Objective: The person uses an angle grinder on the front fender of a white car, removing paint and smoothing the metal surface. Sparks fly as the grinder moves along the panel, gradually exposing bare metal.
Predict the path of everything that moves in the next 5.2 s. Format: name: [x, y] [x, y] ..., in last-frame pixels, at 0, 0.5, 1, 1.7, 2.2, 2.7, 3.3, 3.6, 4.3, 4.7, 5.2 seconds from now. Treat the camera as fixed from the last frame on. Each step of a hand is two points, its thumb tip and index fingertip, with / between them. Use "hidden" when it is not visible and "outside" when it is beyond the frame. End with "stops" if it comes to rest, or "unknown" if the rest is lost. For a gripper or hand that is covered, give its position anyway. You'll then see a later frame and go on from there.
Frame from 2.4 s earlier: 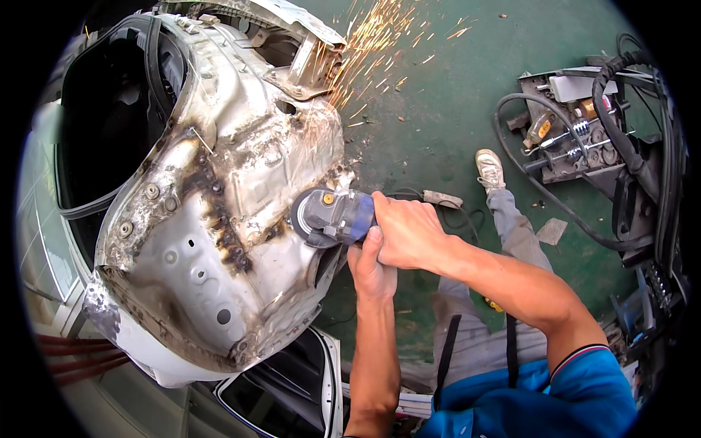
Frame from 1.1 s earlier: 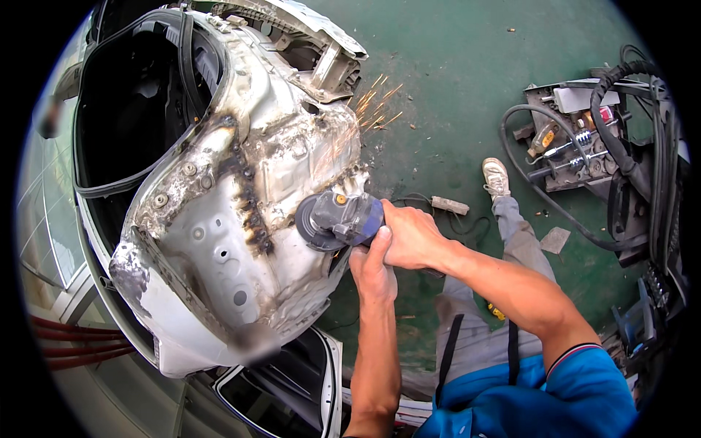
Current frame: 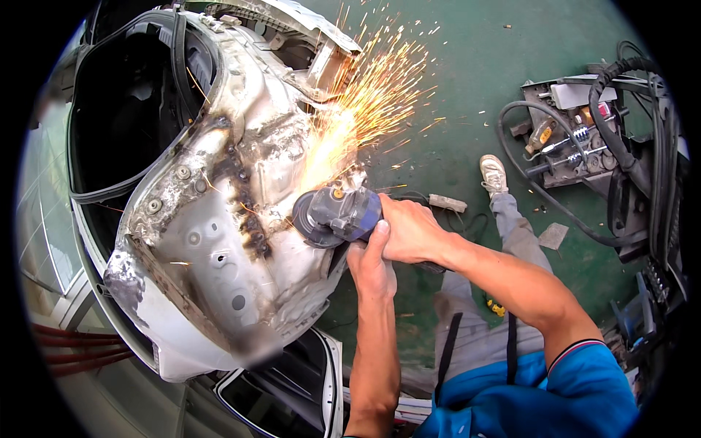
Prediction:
blue and gray angle grinder: [353, 214] [355, 217] [358, 214] [351, 212] [351, 213] [347, 211] [348, 205] [347, 208] [349, 212] [346, 204] [375, 207]
left hand: [381, 225]/[376, 208] [383, 226]/[380, 210] [384, 227]/[381, 208] [381, 223]/[378, 201] [378, 222]/[377, 199] [375, 221]/[376, 196] [373, 218]/[377, 193] unknown
right hand: [382, 233]/[383, 211] [387, 237]/[389, 216] [387, 235]/[391, 213] [389, 230]/[391, 208] [389, 229]/[391, 208] [388, 228]/[388, 205] [388, 224]/[389, 203] [386, 227]/[388, 204] [388, 228]/[390, 205] [384, 225]/[390, 202] [397, 235]/[412, 209]

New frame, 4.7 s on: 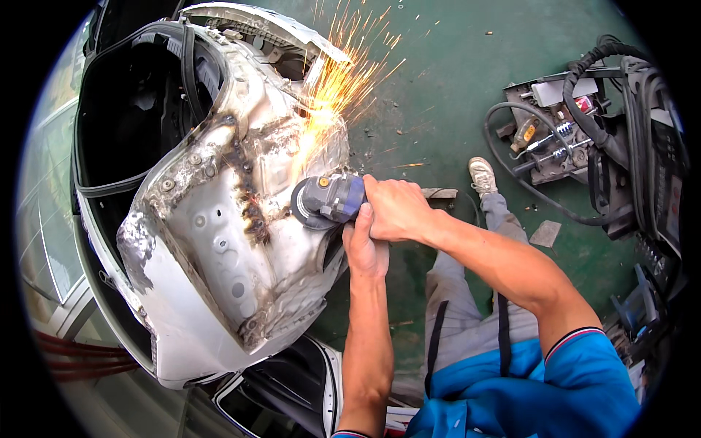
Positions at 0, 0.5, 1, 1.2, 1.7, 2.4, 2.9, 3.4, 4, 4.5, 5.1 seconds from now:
blue and gray angle grinder: [338, 197] [365, 200] [350, 213] [350, 211] [351, 215] [337, 217] [341, 216] [331, 208] [330, 203] [335, 200] [327, 199]
left hand: [363, 207]/[369, 188] [384, 211]/[393, 196] [372, 219]/[373, 211] [373, 216]/[373, 207] [375, 224]/[373, 210] [360, 232]/[364, 207] [362, 232]/[370, 210] [352, 218]/[363, 207] [349, 205]/[364, 199] [349, 190]/[365, 194] [347, 205]/[362, 192]
right hand: [374, 215]/[379, 194] [386, 224]/[400, 202] [367, 242]/[374, 215] [371, 236]/[377, 210] [374, 236]/[383, 214] [368, 237]/[372, 208] [370, 241]/[379, 213] [353, 236]/[364, 209] [361, 229]/[370, 206] [360, 228]/[364, 210] [354, 221]/[367, 197]

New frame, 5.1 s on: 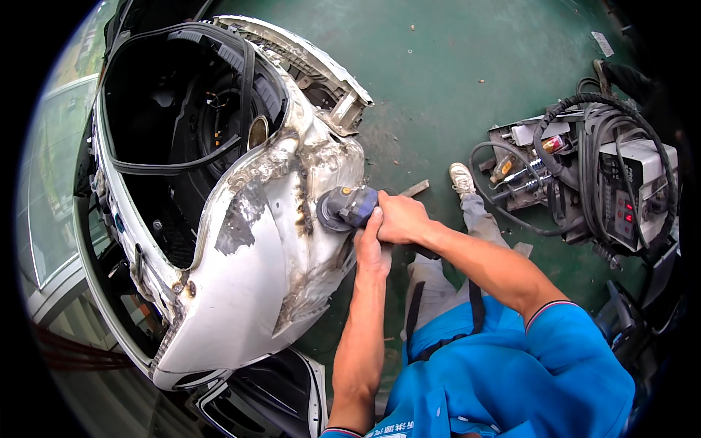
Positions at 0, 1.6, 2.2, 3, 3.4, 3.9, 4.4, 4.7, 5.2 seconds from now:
blue and gray angle grinder: [358, 206] [347, 247] [346, 255] [343, 261] [345, 255] [341, 244] [350, 241] [350, 234] [350, 233]
left hand: [376, 210]/[382, 203] [367, 259]/[363, 255] [366, 267]/[360, 260] [362, 270]/[354, 265] [364, 267]/[356, 260] [363, 257]/[357, 253] [369, 252]/[370, 243] [371, 244]/[371, 234] [371, 244]/[371, 235]
right hand: [378, 223]/[387, 207] [350, 267]/[352, 244] [347, 274]/[347, 252] [344, 279]/[344, 258] [345, 274]/[347, 254] [347, 268]/[346, 245] [365, 262]/[375, 245] [369, 254]/[377, 235] [365, 254]/[374, 235]

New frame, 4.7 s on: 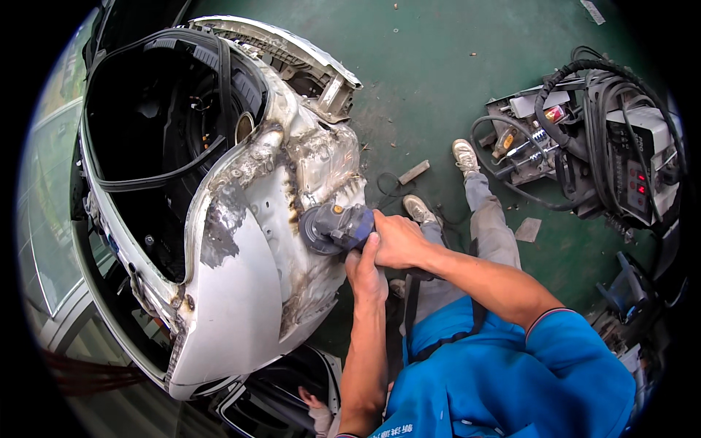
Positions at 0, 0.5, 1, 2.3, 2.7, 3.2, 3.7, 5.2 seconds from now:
left hand: [373, 235]/[373, 223] [372, 236]/[372, 224] [374, 235]/[372, 223] [371, 224]/[366, 221] [369, 221]/[363, 219] [371, 222]/[367, 219] [370, 223]/[365, 221] [373, 218]/[368, 212]
right hand: [372, 246]/[378, 224] [368, 245]/[376, 225] [369, 244]/[377, 223] [360, 240]/[358, 216] [356, 238]/[353, 215] [359, 237]/[358, 214] [359, 240]/[357, 217] [360, 235]/[355, 211]

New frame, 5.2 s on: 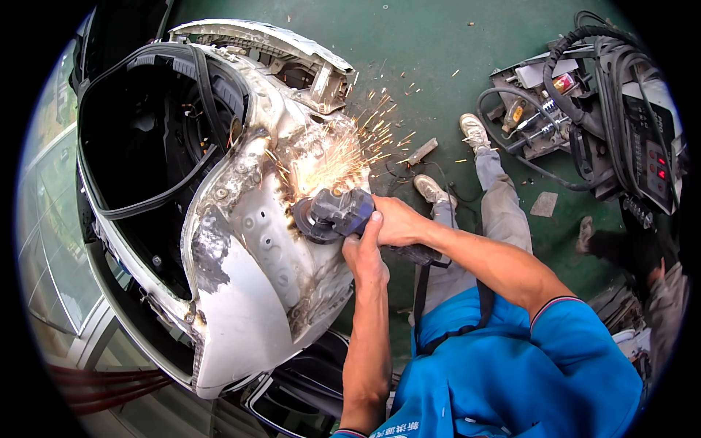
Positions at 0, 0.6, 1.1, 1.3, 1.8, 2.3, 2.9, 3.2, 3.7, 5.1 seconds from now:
blue and gray angle grinder: [349, 212] [349, 211] [348, 210] [347, 210] [347, 210] [346, 210] [352, 210] [345, 206] [344, 207] [348, 196]
left hand: [375, 215]/[371, 207] [375, 214]/[370, 207] [373, 213]/[367, 206] [372, 213]/[368, 207] [373, 214]/[368, 207] [371, 213]/[366, 207] [379, 217]/[375, 202] [371, 213]/[369, 199] [372, 215]/[368, 200] [377, 207]/[374, 189]
right hand: [364, 233]/[357, 207] [363, 234]/[353, 204] [360, 230]/[354, 209] [359, 232]/[354, 206] [359, 230]/[350, 204] [361, 231]/[354, 209] [377, 226]/[381, 207] [368, 224]/[371, 201] [370, 223]/[374, 203] [381, 211]/[378, 188]

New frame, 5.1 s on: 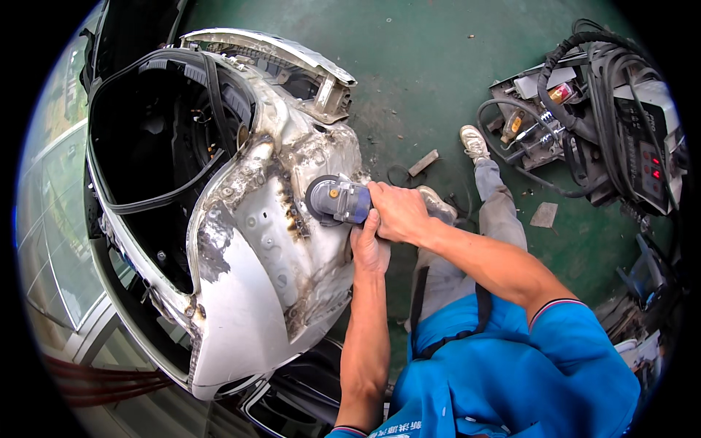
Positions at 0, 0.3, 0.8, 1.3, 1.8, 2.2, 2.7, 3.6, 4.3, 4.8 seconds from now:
blue and gray angle grinder: [347, 201] [340, 196] [339, 193] [355, 205] [367, 169] [359, 202] [348, 207] [345, 203] [352, 204] [346, 205]
left hand: [374, 212]/[373, 196] [366, 205]/[360, 190] [364, 202]/[360, 188] [360, 220]/[369, 212] [366, 196]/[377, 185] [350, 220]/[372, 216] [339, 220]/[359, 216] [337, 219]/[354, 213] [343, 219]/[361, 212] [337, 222]/[353, 215]
right hand: [379, 216]/[376, 194] [365, 212]/[369, 191] [365, 208]/[369, 189] [360, 235]/[359, 217] [369, 194]/[369, 188] [363, 215]/[359, 230] [350, 217]/[349, 234] [345, 220]/[346, 231] [353, 218]/[353, 231] [344, 220]/[345, 231]

